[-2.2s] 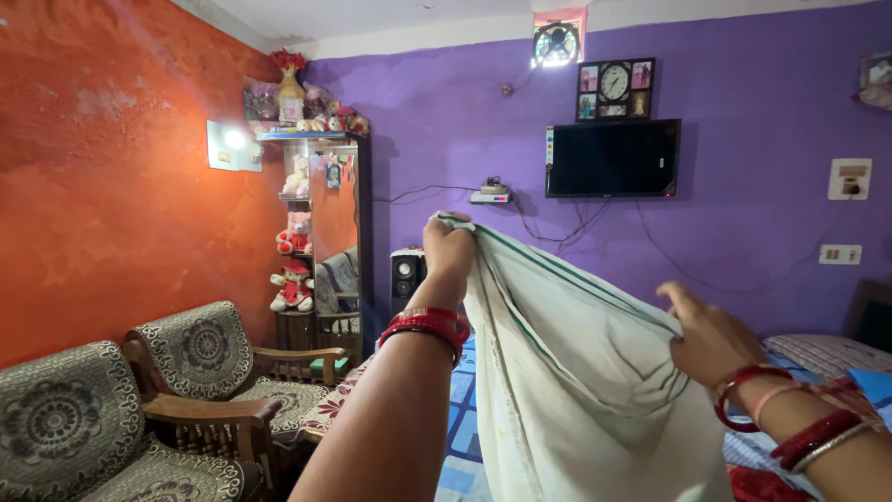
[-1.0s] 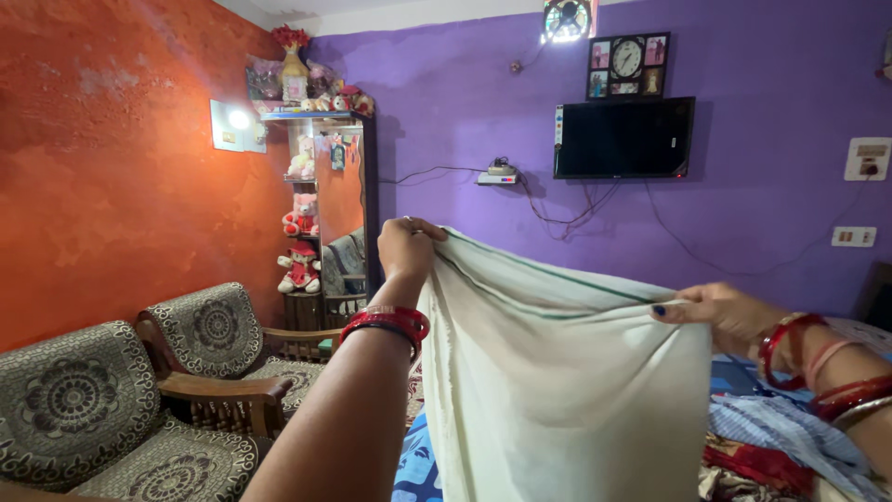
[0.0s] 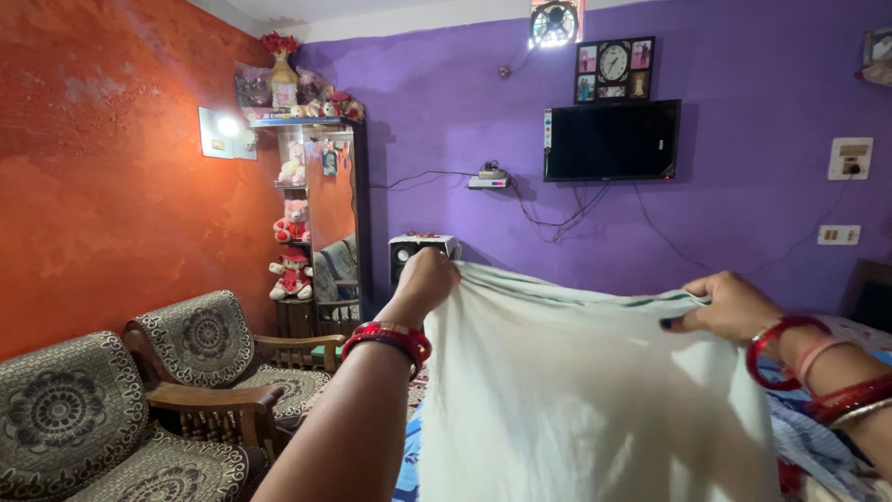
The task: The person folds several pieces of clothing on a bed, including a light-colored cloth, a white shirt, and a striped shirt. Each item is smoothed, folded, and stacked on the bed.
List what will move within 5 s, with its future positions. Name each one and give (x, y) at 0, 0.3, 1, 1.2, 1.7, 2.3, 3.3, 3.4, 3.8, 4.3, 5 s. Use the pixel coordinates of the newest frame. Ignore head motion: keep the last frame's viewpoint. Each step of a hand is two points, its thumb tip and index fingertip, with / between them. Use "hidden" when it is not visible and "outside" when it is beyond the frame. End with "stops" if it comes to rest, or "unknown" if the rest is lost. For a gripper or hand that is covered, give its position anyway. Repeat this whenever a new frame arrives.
white cloth with green border stripe: (588, 393) (588, 390) (572, 382) (560, 382) (600, 365) (570, 366) (566, 365) (568, 364) (565, 369) (583, 374) (587, 387)
left hand: (452, 264)/(452, 275) (460, 266)/(472, 267) (450, 245)/(464, 240) (454, 243)/(469, 235) (494, 247)/(511, 237) (553, 259)/(564, 253) (586, 260)/(596, 242) (597, 270)/(601, 241) (615, 310)/(603, 241) (579, 276)/(610, 258) (570, 268)/(578, 262)
right hand: (668, 328)/(667, 313) (674, 313)/(664, 298) (671, 314)/(606, 249) (687, 325)/(567, 307) (680, 313)/(627, 280) (612, 278)/(606, 266) (598, 281)/(591, 273) (600, 270)/(594, 266) (604, 257)/(594, 261) (615, 307)/(616, 226) (587, 313)/(606, 291)

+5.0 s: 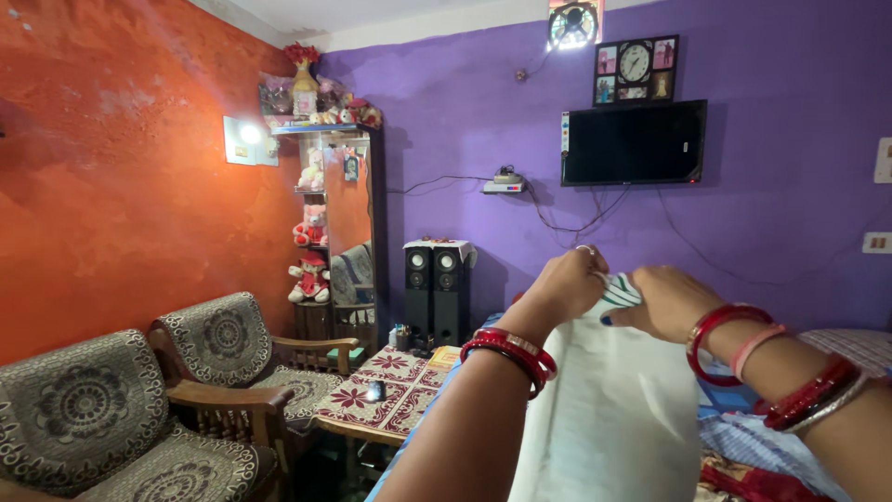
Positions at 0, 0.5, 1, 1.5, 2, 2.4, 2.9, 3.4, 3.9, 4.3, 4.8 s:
white cloth with green border stripe: (613, 402) (606, 368) (579, 315) (582, 336) (591, 400) (579, 414) (558, 398) (546, 449) (553, 472) (555, 479) (554, 485)
left hand: (595, 275)/(602, 268) (571, 274)/(566, 269) (591, 256)/(588, 241) (560, 322)/(555, 324) (564, 394)/(555, 385) (551, 381)/(550, 374) (533, 370)/(525, 352) (534, 438)/(519, 420) (542, 457)/(523, 439) (546, 464)/(525, 444) (546, 473)/(523, 448)
right hand: (613, 322)/(633, 299) (643, 276)/(646, 274) (603, 246)/(599, 243) (605, 326)/(606, 323) (622, 390)/(620, 385) (613, 396)/(608, 392) (578, 382)/(579, 357) (563, 456)/(566, 432) (556, 482)/(567, 454) stops

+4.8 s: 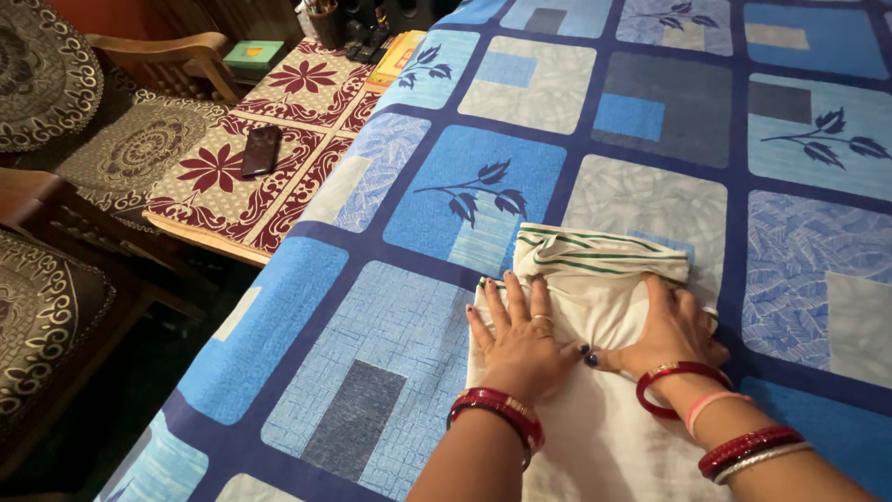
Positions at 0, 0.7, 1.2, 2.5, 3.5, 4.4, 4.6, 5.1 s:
white cloth with green border stripe: (596, 370) (652, 443) outside outside hidden hidden hidden hidden
left hand: (582, 348)/(532, 276) (619, 300)/(579, 258) outside outside unknown
right hand: (590, 361)/(651, 277) (723, 283)/(734, 210) outside outside unknown

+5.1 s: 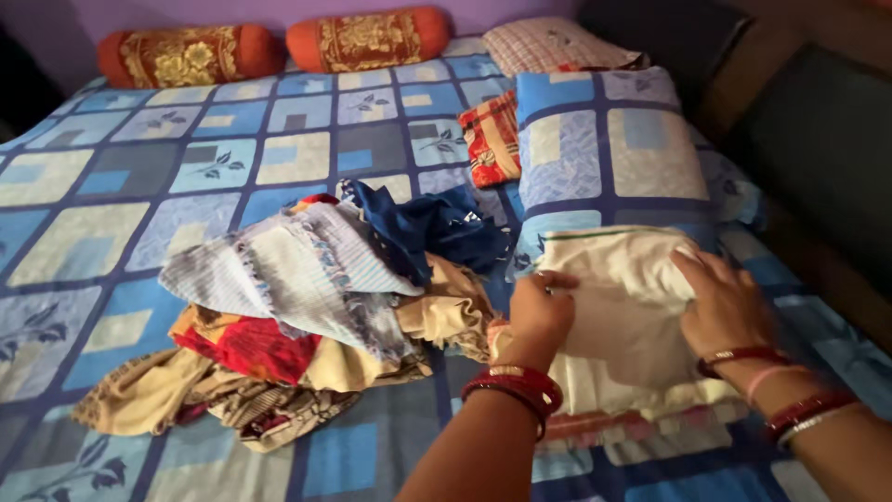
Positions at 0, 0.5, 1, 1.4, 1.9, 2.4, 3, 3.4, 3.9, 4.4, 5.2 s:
white cloth with green border stripe: (627, 318) (647, 334) (633, 338) (633, 338) (633, 338) (633, 338) (633, 338) hidden hidden hidden hidden
light blue striped cloth with fringe: (293, 272) (293, 272) (293, 272) (293, 272) (293, 272) (293, 272) (293, 272) (293, 272) (293, 272) (365, 245) (331, 253)
left hand: (559, 300)/(570, 286) (611, 304)/(590, 274) (607, 323)/(581, 295) (609, 322)/(594, 297) (614, 323)/(586, 300) (612, 337)/(593, 323) (532, 318)/(527, 315) (374, 353)/(392, 338) (272, 322)/(276, 287) (278, 314)/(276, 264) (256, 287)/(271, 295)
right hand: (700, 301)/(676, 257) (645, 302)/(638, 267) (617, 327)/(612, 290) (616, 328)/(611, 290) (618, 329)/(612, 292) (616, 331)/(610, 294) (530, 299)/(507, 288) (372, 311)/(370, 317) (272, 283)/(279, 281) (329, 261)/(363, 227) (275, 341)/(281, 312)

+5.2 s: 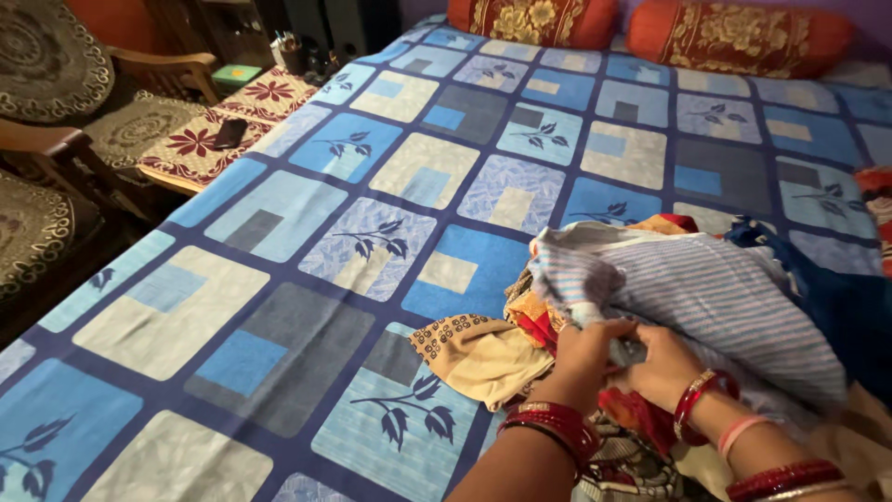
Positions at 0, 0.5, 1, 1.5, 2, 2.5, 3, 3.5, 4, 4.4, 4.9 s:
light blue striped cloth with fringe: (676, 300) (695, 288) (549, 271) (421, 173) (347, 154) (388, 89) (357, 112) (403, 78) (424, 96) outside (549, 91)
left hand: (628, 320)/(623, 328) (652, 270)/(629, 240) (491, 176)/(506, 162) (373, 67)/(379, 40) outside outside outside outside outside unknown
right hand: (609, 379)/(612, 346) (682, 294)/(690, 258) (523, 62)/(524, 58) outside (436, 41)/outside outside outside (560, 101)/(561, 75) (701, 44)/(711, 29) unknown

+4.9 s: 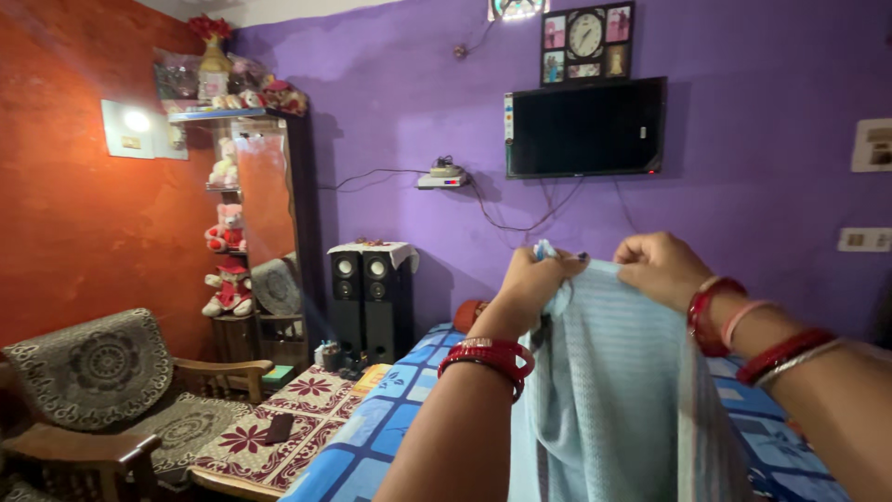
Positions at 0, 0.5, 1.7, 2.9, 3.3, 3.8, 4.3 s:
light blue striped cloth with fringe: (620, 383) (633, 415) (634, 393) (554, 360) (547, 370) (563, 377) (568, 404)
left hand: (583, 258)/(577, 263) (516, 270)/(502, 273) (630, 271)/(607, 278) (432, 219)/(449, 226) (528, 240)/(526, 245) (446, 225)/(442, 235) (529, 281)/(524, 259)
right hand: (622, 277)/(614, 277) (748, 367)/(743, 364) (659, 305)/(652, 299) (562, 245)/(567, 242) (565, 260)/(572, 271) (683, 316)/(691, 303) (587, 270)/(596, 269)

